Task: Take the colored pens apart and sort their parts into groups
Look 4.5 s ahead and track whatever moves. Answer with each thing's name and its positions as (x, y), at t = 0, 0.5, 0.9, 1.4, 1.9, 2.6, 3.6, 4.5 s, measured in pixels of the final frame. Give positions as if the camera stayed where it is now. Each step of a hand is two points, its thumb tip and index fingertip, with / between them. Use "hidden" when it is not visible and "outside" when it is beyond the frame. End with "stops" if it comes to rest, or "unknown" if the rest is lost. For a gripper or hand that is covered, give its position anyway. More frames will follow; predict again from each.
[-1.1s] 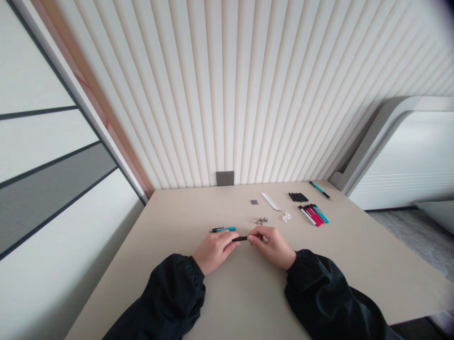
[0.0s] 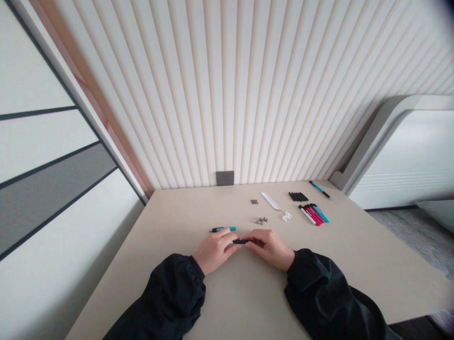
teal pen barrel with clip: (226, 229) (226, 229) (226, 229) (226, 225) (221, 220) (220, 223) (228, 221) (235, 229)
black pen grip with refill and tip: (241, 242) (243, 237) (247, 227) (250, 224) (251, 223) (250, 228) (251, 223) (250, 227)
left hand: (238, 246)/(239, 243) (233, 238)/(234, 223) (222, 226)/(221, 211) (223, 227)/(226, 227) (218, 224)/(224, 218) (219, 225)/(224, 220) (220, 227)/(231, 220) (231, 234)/(239, 228)
right hand: (247, 245)/(242, 242) (249, 240)/(244, 241) (252, 232)/(248, 233) (255, 229)/(252, 226) (257, 229)/(252, 225) (256, 234)/(251, 229) (258, 227)/(254, 224) (256, 230)/(251, 226)

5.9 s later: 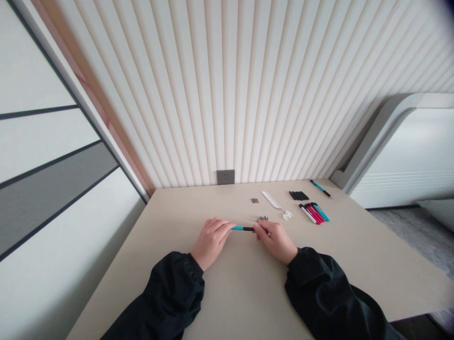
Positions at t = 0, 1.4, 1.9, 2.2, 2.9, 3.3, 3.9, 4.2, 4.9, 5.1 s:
left hand: (231, 231)/(237, 228) (230, 231)/(235, 228) (232, 233)/(232, 231) (232, 234)/(232, 232) (234, 235)/(234, 232) (232, 234)/(231, 233) (227, 226)/(227, 221) (225, 224)/(222, 212) (224, 225)/(224, 214) (225, 226)/(224, 215)
right hand: (255, 226)/(256, 238) (254, 229)/(250, 226) (253, 231)/(256, 240) (253, 230)/(250, 230) (255, 229)/(256, 240) (256, 229)/(253, 231) (257, 226)/(253, 223) (254, 232)/(251, 227) stops

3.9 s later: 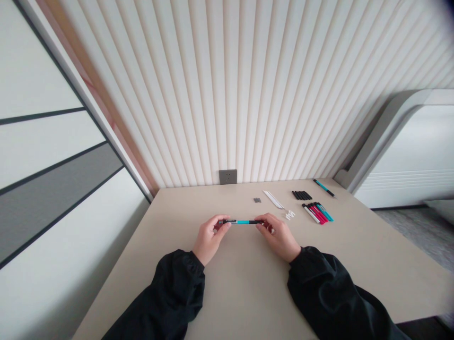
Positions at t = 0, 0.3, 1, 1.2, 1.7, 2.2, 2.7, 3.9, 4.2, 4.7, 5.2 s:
teal pen barrel with clip: (238, 222) (235, 222) (235, 223) (236, 222) (240, 222) (240, 228) (240, 225) (239, 222) (238, 222) (238, 218) (302, 180)
black pen grip with refill and tip: (255, 222) (252, 226) (253, 228) (254, 225) (258, 219) (257, 222) (258, 221) (258, 221) (257, 221) (257, 220) (317, 190)
left hand: (229, 225)/(229, 220) (227, 223)/(224, 211) (227, 224)/(226, 213) (227, 225)/(227, 214) (223, 222)/(235, 219) (227, 229)/(237, 228) (227, 228)/(238, 224) (224, 224)/(233, 221) (225, 224)/(233, 221) (222, 219)/(230, 216) (235, 226)/(239, 227)
right hand: (260, 225)/(256, 222) (257, 231)/(253, 227) (257, 231)/(254, 229) (258, 229)/(255, 226) (261, 222)/(257, 220) (261, 224)/(256, 222) (261, 223)/(257, 221) (260, 224)/(256, 221) (260, 224)/(256, 221) (262, 223)/(257, 221) (321, 194)/(319, 192)

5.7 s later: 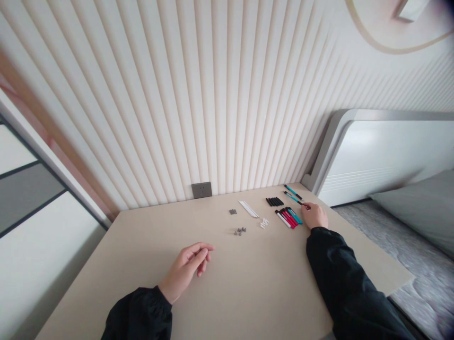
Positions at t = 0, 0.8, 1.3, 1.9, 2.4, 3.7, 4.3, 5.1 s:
right hand: (304, 206)/(303, 205) (304, 207)/(302, 206) (303, 201)/(302, 203) (299, 199)/(301, 203) (299, 199)/(304, 199) (294, 199)/(293, 196) (293, 199)/(294, 193) (298, 197)/(299, 192)

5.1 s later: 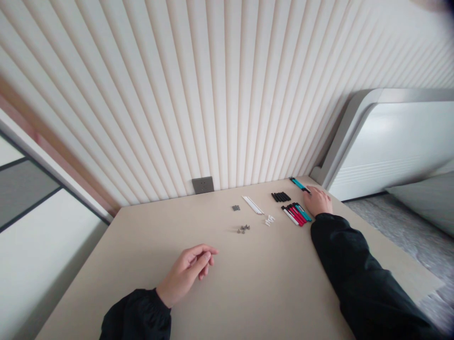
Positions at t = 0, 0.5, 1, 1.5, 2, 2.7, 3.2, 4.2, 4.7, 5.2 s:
black pen grip section: (275, 197) (275, 197) (275, 197) (275, 197) (275, 197) (270, 197) (268, 194) (205, 243) stops
left hand: (211, 253)/(217, 256) (211, 255)/(218, 257) (212, 260)/(218, 261) (212, 261)/(218, 262) (212, 261)/(218, 262) (211, 261)/(218, 261) (212, 260)/(218, 260) (202, 249)/(208, 244) (203, 250)/(209, 251) (206, 252)/(211, 245)
right hand: (306, 192)/(307, 186) (316, 195)/(311, 190) (274, 210)/(271, 207) (276, 209)/(272, 207) (281, 210)/(279, 205) (276, 204)/(274, 201) (272, 198)/(271, 199) (216, 250)/(210, 245) (253, 211)/(241, 204) (246, 214)/(241, 212)

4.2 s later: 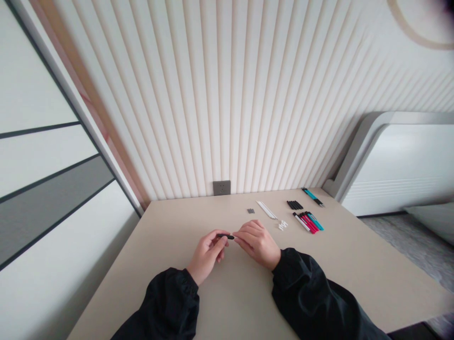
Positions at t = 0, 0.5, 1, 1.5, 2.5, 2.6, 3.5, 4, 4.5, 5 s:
left hand: (227, 237)/(230, 236) (228, 239)/(231, 242) (229, 241)/(232, 237) (230, 242)/(232, 239) (230, 243)/(231, 240) (231, 244)/(231, 242) (235, 246)/(237, 247) stops
right hand: (239, 240)/(233, 236) (269, 213)/(257, 207) (262, 215)/(257, 213) (260, 215)/(258, 215) (261, 215)/(261, 218) (262, 215)/(261, 218) (246, 232)/(242, 231) (246, 238)/(238, 237) (270, 214)/(267, 212) (275, 214)/(275, 218)

